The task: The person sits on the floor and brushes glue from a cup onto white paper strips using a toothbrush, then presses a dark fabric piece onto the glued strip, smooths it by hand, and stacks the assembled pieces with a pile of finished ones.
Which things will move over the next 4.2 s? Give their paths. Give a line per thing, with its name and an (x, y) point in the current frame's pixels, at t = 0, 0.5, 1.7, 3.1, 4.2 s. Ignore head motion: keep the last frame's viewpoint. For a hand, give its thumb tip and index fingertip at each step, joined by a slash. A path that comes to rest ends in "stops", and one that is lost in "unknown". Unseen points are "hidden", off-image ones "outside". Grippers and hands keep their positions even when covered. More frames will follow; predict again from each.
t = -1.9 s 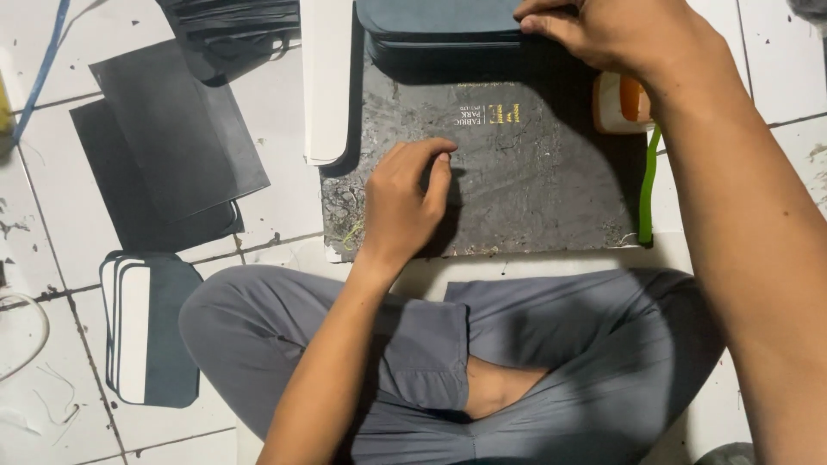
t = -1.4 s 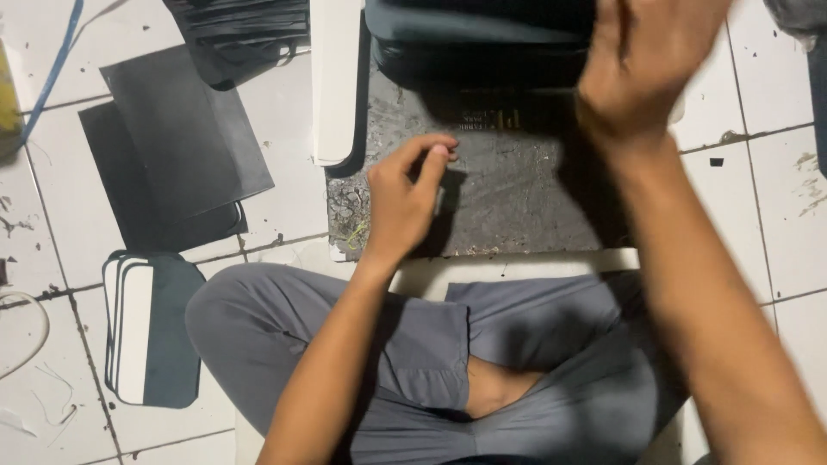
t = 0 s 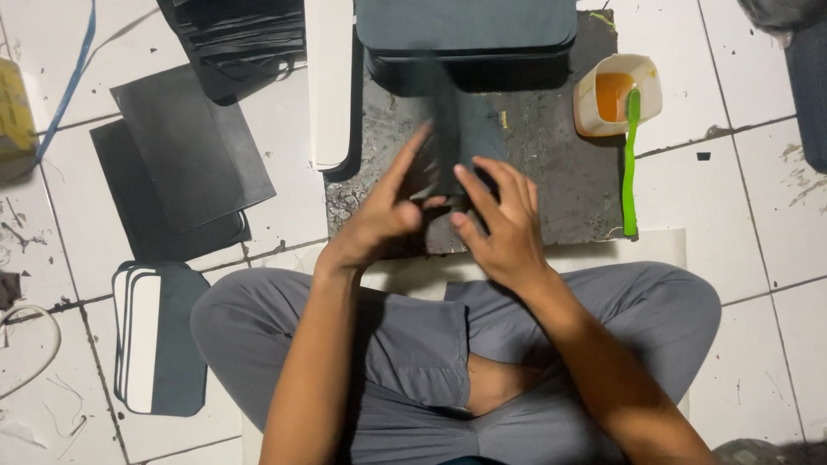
dark blue-gray rounded fabric piece: (446, 127) (398, 118) outside stops
white paper strip: (329, 75) (329, 75) (329, 75) (335, 30) outside
left hand: (417, 221)/(438, 150) (378, 163)/(388, 159) (379, 125)/(330, 89) (348, 99)/(322, 73) (328, 108)/(320, 98)
right hand: (450, 212)/(463, 164) (505, 178)/(547, 140) (543, 120)/(578, 91) (517, 187)/(536, 154) (520, 193)/(529, 167)

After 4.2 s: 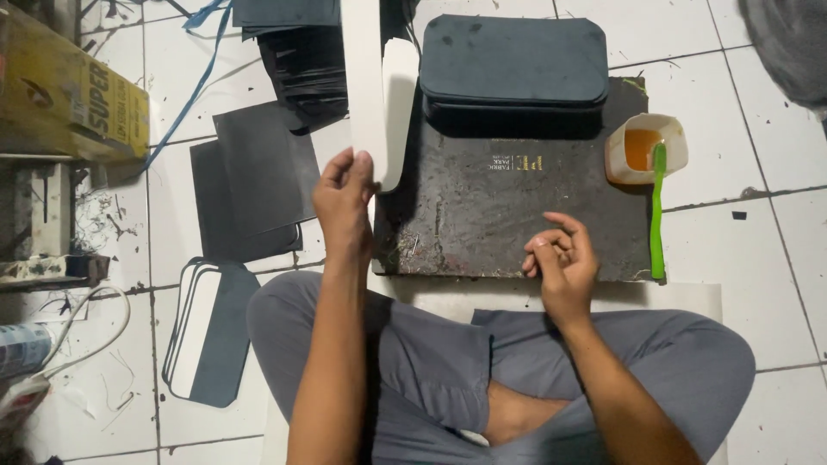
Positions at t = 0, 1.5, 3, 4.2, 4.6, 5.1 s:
white paper strip: (363, 78) (516, 200) (520, 204) (511, 201) (510, 198) (513, 192)
green toothbrush: (656, 209) (661, 184) (680, 200) (570, 217) (591, 199) (568, 202)
left hand: (372, 159)/(365, 151) (448, 230)/(452, 206) (458, 229)/(454, 205) (449, 240)/(450, 226) stops
right hand: (539, 239)/(548, 217) (653, 219)/(662, 207) (705, 221)/(707, 209) (586, 236)/(579, 222) (607, 224)/(601, 213) (587, 232)/(578, 219)

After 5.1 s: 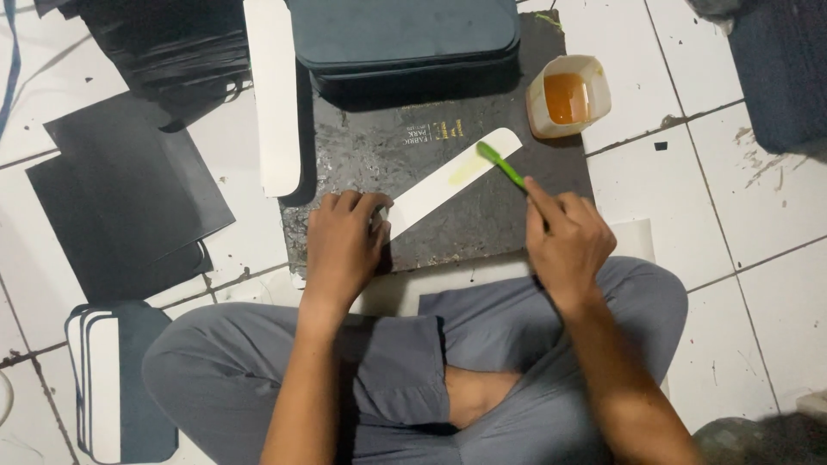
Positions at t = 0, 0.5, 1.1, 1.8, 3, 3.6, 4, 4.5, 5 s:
green toothbrush: (516, 178) (501, 187) (534, 162) (514, 177) (489, 221) (469, 229) (473, 232) (483, 220) (446, 226)
left hand: (384, 227)/(389, 206) (384, 229)/(387, 207) (382, 229)/(388, 208) (381, 231)/(387, 212) (381, 233)/(387, 214) (379, 242)/(386, 213) (380, 243)/(385, 212) (381, 245)/(381, 215) (385, 242)/(377, 220)
right hand: (538, 200)/(528, 188) (525, 202)/(514, 191) (553, 184)/(542, 171) (534, 194)/(523, 182) (517, 236)/(505, 223) (495, 242)/(485, 231) (499, 246)/(488, 236) (503, 241)/(493, 227) (473, 238)/(461, 227)

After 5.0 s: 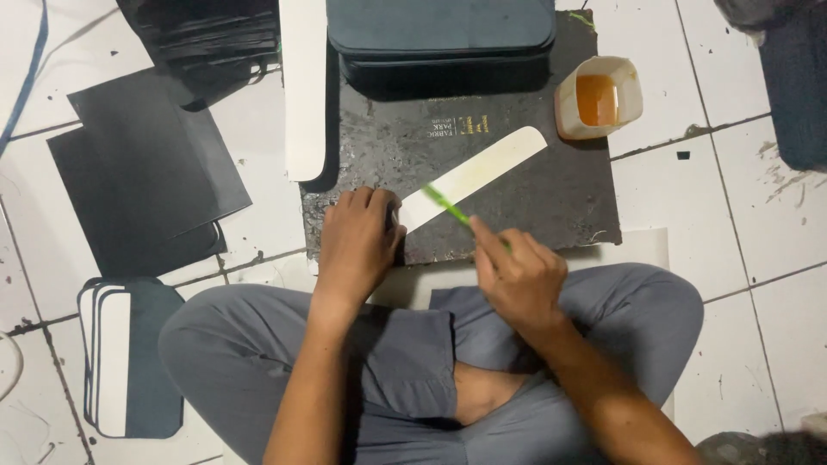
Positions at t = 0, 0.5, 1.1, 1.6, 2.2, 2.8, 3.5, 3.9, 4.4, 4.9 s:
green toothbrush: (464, 218) (459, 227) (633, 108) (666, 109) (645, 166) (651, 179) (490, 216) (446, 240) (454, 239) (469, 236)
left hand: (400, 231)/(394, 208) (397, 232)/(393, 204) (408, 215)/(395, 195) (407, 212)/(397, 193) (406, 214)/(396, 193) (398, 219)/(393, 194) (395, 227)/(396, 200) (381, 221)/(388, 198) stops
right hand: (491, 232)/(480, 220) (491, 238)/(478, 230) (655, 124)/(657, 116) (682, 128)/(684, 122) (664, 191)/(665, 180) (670, 206)/(673, 194) (507, 231)/(501, 221) (467, 254)/(461, 245) (475, 248)/(469, 240) (488, 243)/(482, 242)

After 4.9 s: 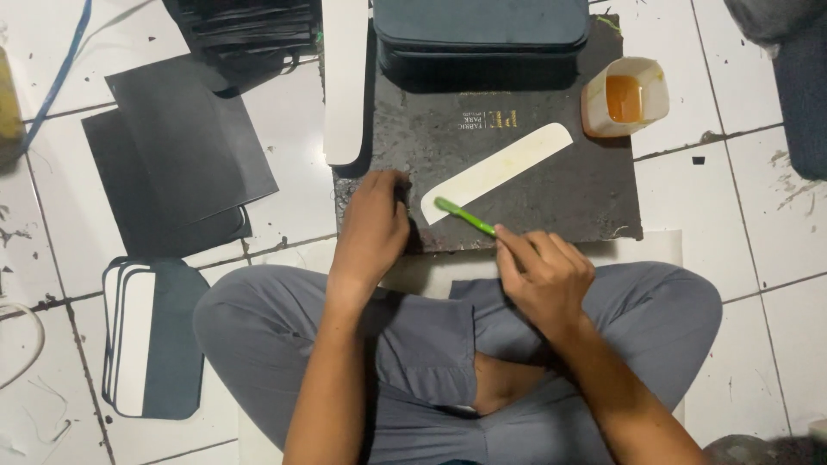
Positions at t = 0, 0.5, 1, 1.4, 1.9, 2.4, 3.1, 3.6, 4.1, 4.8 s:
green toothbrush: (486, 229) (491, 224) (514, 224) (555, 204) (520, 206) (607, 162) (650, 170) (661, 149) (680, 151) (680, 151)
left hand: (398, 206)/(406, 182) (397, 206)/(405, 183) (399, 205)/(404, 182) (398, 207)/(403, 183) (398, 209)/(402, 184) (405, 210)/(404, 189) (415, 222)/(405, 193) (417, 217)/(405, 186) (416, 229)/(408, 196) (402, 218)/(412, 208)
right hand: (505, 237)/(499, 235) (516, 236)/(508, 233) (526, 244)/(522, 232) (560, 227)/(560, 216) (521, 229)/(515, 221) (599, 187)/(600, 177) (617, 197)/(616, 184) (620, 181)/(627, 174) (559, 178)/(568, 154) (562, 169)/(569, 147)

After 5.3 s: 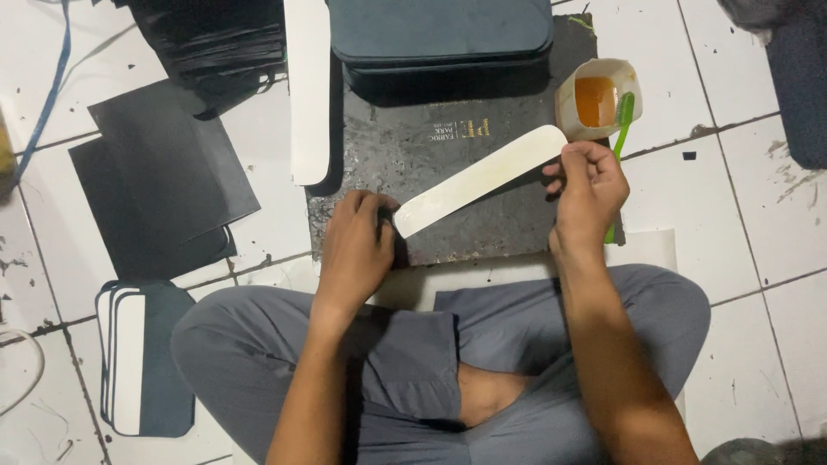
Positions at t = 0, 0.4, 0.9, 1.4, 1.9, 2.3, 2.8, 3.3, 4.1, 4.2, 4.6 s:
dark blue-gray rounded fabric piece: (441, 25) (441, 25) (441, 25) (441, 25) (441, 25) outside outside (475, 97) (468, 189) (464, 190) (459, 195)
white paper strip: (479, 180) (504, 185) (472, 179) (287, 68) (272, 27) (290, 32) (286, 29) (250, 22) (274, 35) (273, 36) (283, 51)
left hand: (385, 226)/(394, 210) (389, 197)/(408, 215) (372, 195)/(384, 211) (227, 179)/(252, 184) (233, 168)/(252, 162) (242, 168)/(261, 161) (242, 168)/(259, 164) (226, 167)/(241, 180) (232, 172)/(248, 185) stops
right hand: (568, 151)/(571, 148) (614, 165)/(612, 165) (579, 164)/(578, 165) (472, 96)/(468, 92) (447, 45)/(442, 26) (455, 52)/(448, 36) (457, 49)/(423, 21) (558, 125)/(518, 97) (475, 160)/(485, 147) (466, 150)/(476, 139) (458, 158)/(464, 146)

